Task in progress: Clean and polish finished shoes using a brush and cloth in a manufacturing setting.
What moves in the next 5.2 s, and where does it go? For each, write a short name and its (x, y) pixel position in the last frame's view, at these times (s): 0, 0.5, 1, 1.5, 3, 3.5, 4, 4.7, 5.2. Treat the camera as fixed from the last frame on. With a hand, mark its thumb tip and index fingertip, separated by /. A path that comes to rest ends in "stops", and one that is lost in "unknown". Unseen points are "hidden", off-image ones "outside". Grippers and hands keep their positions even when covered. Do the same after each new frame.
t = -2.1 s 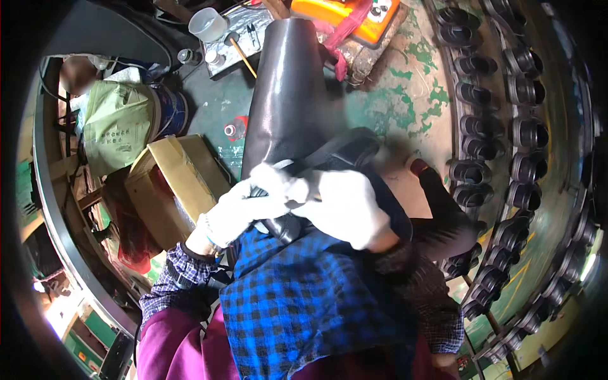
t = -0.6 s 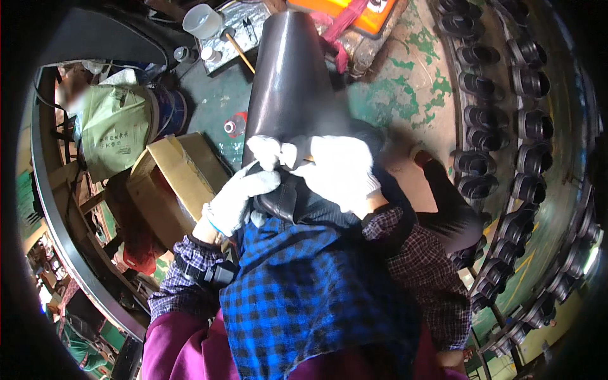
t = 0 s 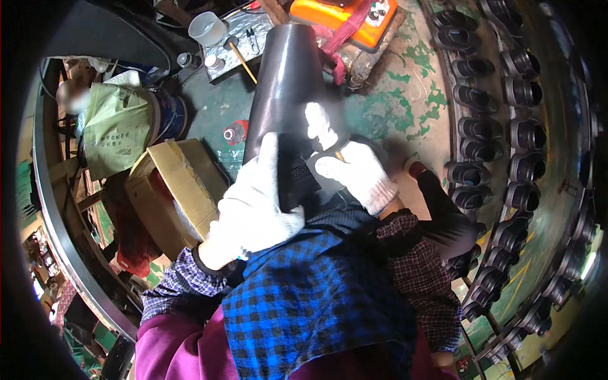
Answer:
black slip-on shoe: (309, 182) (320, 174) (318, 175) (313, 184) (400, 110) (419, 47) (430, 127) (433, 232) (466, 285)
thin brush with white cloth and dark pad: (327, 139) (412, 117) (404, 128) (371, 132) (479, 81) (487, 14) (476, 116) (371, 266) (440, 284)
left hand: (293, 211)/(267, 137) (258, 196)/(268, 151) (252, 182)/(259, 188) (255, 184)/(260, 193) (344, 93)/(341, 107) (361, 22)/(371, 32) (381, 180)/(365, 157) (382, 251)/(398, 228) (440, 192)/(439, 184)
right hand: (318, 160)/(315, 158) (395, 131)/(391, 127) (408, 121)/(388, 116) (343, 173)/(346, 166) (472, 73)/(467, 68) (483, 5)/(475, 2) (467, 110)/(460, 105) (377, 282)/(395, 265) (436, 288)/(439, 289)

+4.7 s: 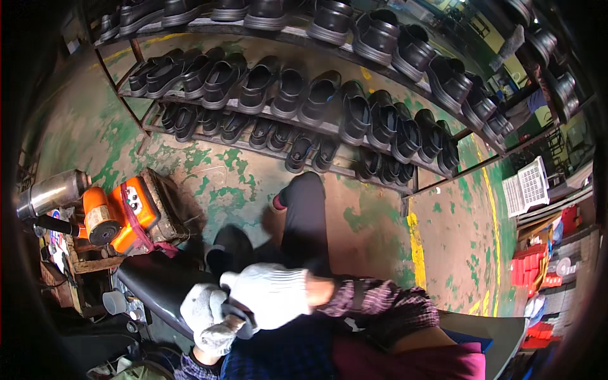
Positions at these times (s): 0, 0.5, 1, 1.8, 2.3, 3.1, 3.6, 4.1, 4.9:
black slip-on shoe: (233, 266) (366, 201) (350, 162) (344, 155) hidden hidden hidden hidden hidden
black slip-on shoe: (368, 163) (368, 163) (362, 170) (354, 180) (238, 148) (126, 221) (98, 213) (111, 208) (138, 202)
thin brush with white cloth and dark pad: (231, 323) (356, 229) (353, 174) (359, 203) (301, 256) (181, 139) (136, 139) (157, 134) (199, 129)
left hand: (231, 309)/(221, 291) (211, 248)/(214, 241) (210, 301)/(205, 293) (210, 307)/(203, 297) (240, 252)/(240, 220) (126, 255)/(141, 236) (103, 260)/(113, 242) (117, 254)/(129, 225) (117, 233)/(134, 214)
right hand: (251, 323)/(253, 302) (357, 236)/(364, 231) (358, 175)/(359, 172) (361, 210)/(361, 208) (285, 250)/(284, 241) (180, 142)/(175, 143) (131, 141)/(127, 143) (152, 127)/(147, 127) (187, 125)/(198, 108)

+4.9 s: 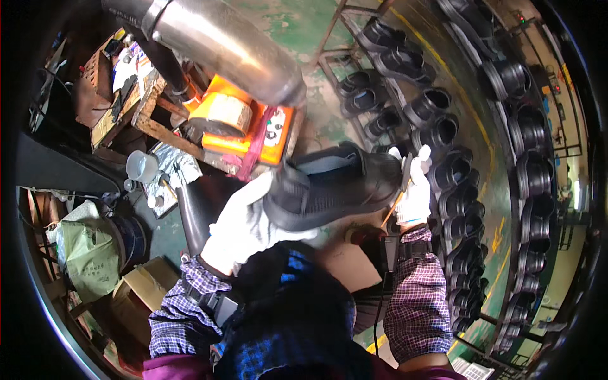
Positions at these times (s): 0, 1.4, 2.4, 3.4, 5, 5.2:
black slip-on shoe: (333, 188) (262, 299) (262, 282) (261, 302) (289, 288) (388, 292)
thin brush with white cloth and dark pad: (411, 168) (279, 269) (321, 234) (317, 254) (311, 270) (452, 293)
left hand: (264, 175)/(298, 173) (245, 310)/(237, 302) (239, 330)/(253, 309) (239, 330)/(205, 295) (268, 328)/(252, 275) (269, 314)/(264, 273)
right hand: (414, 161)/(423, 147) (267, 282)/(272, 273) (315, 231)/(306, 227) (310, 269)/(318, 256) (307, 291)/(302, 283) (416, 305)/(413, 308)

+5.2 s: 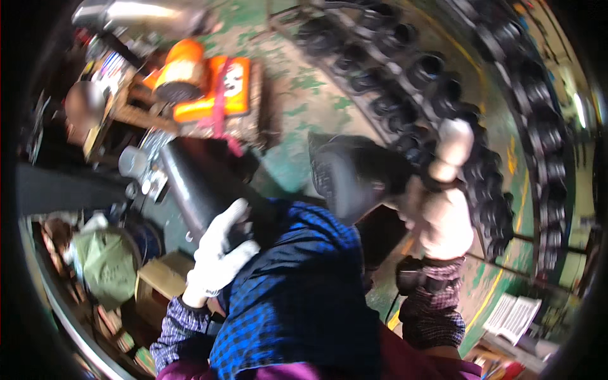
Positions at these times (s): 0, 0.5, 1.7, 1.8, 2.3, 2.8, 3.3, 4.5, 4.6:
black slip-on shoe: (361, 176) (448, 244) (440, 195) (440, 195) hidden hidden hidden hidden hidden
black slip-on shoe: hidden (471, 210) (432, 224) (428, 233) (441, 193) (288, 169) (278, 124) (263, 106) (265, 104)
thin brush with white cloth and dark pad: (447, 163) (440, 262) (418, 237) (423, 244) (430, 277) (416, 157) (345, 61) (328, 54) (332, 55)
left hand: (254, 251)/(239, 206) (254, 231)/(258, 200) (247, 256)/(256, 229) (250, 252)/(260, 226) (358, 243)/(368, 208) (254, 223)/(266, 180) (208, 134)/(231, 122) (191, 118)/(224, 106) (191, 118)/(224, 107)
right hand: (403, 187)/(409, 200) (432, 268)/(442, 263) (416, 238)/(419, 244) (419, 243)/(422, 246) (425, 270)/(427, 265) (371, 177)/(372, 164) (337, 62)/(339, 60) (329, 42)/(327, 36) (332, 44)/(330, 37)

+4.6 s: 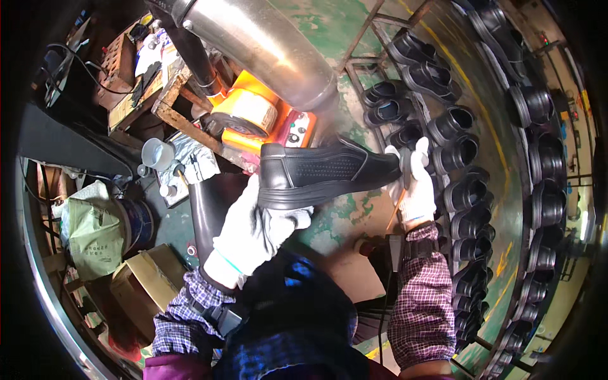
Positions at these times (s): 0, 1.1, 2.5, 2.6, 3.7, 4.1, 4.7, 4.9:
black slip-on shoe: (325, 174) (265, 295) (259, 303) (260, 301) (271, 286) (277, 286) (271, 279) (270, 277)
thin brush with white cloth and dark pad: (411, 161) (258, 286) (277, 275) (293, 272) (260, 278) (287, 263) (332, 271) (346, 273)
left hand: (254, 178)/(294, 182) (244, 322)/(218, 279) (239, 318)/(220, 277) (236, 316)/(218, 278) (226, 295)/(244, 296) (230, 295)/(247, 295) (444, 304)/(451, 302) (421, 303)/(432, 296)
right hand: (418, 154)/(417, 139) (253, 305)/(266, 301) (267, 297)/(276, 281) (270, 299)/(279, 289) (258, 292)/(269, 283) (279, 286)/(289, 282) (276, 277)/(281, 249) (266, 285)/(259, 267)

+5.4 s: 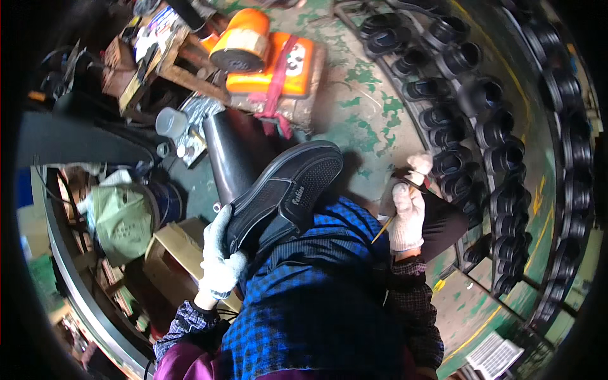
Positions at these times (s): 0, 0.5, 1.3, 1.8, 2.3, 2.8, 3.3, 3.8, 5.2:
black slip-on shoe: (283, 195) (277, 213) (263, 196) (344, 167) (476, 268) (453, 271) hidden hidden hidden
black slip-on shoe: (484, 261) (484, 261) (484, 261) (484, 261) (484, 261) (484, 261) hidden hidden (410, 175)
thin brush with white cloth and dark pad: (412, 180) (389, 140) (409, 149) (478, 165) (429, 295) (455, 264) hidden hidden (365, 265)
left hand: (239, 255)/(227, 210) (239, 270)/(224, 228) (219, 255)/(230, 227) (280, 200)/(315, 190) (427, 290)/(422, 266) (359, 169)/(353, 160) (275, 181)/(268, 165) (268, 182)/(258, 171) (363, 213)/(377, 206)
right hand: (400, 184)/(392, 190) (362, 143)/(355, 150) (397, 145)/(394, 143) (456, 171)/(440, 166) (427, 303)/(434, 297) (447, 272)/(450, 271) (465, 224)/(470, 217) (458, 204)/(460, 193) (370, 269)/(376, 256)

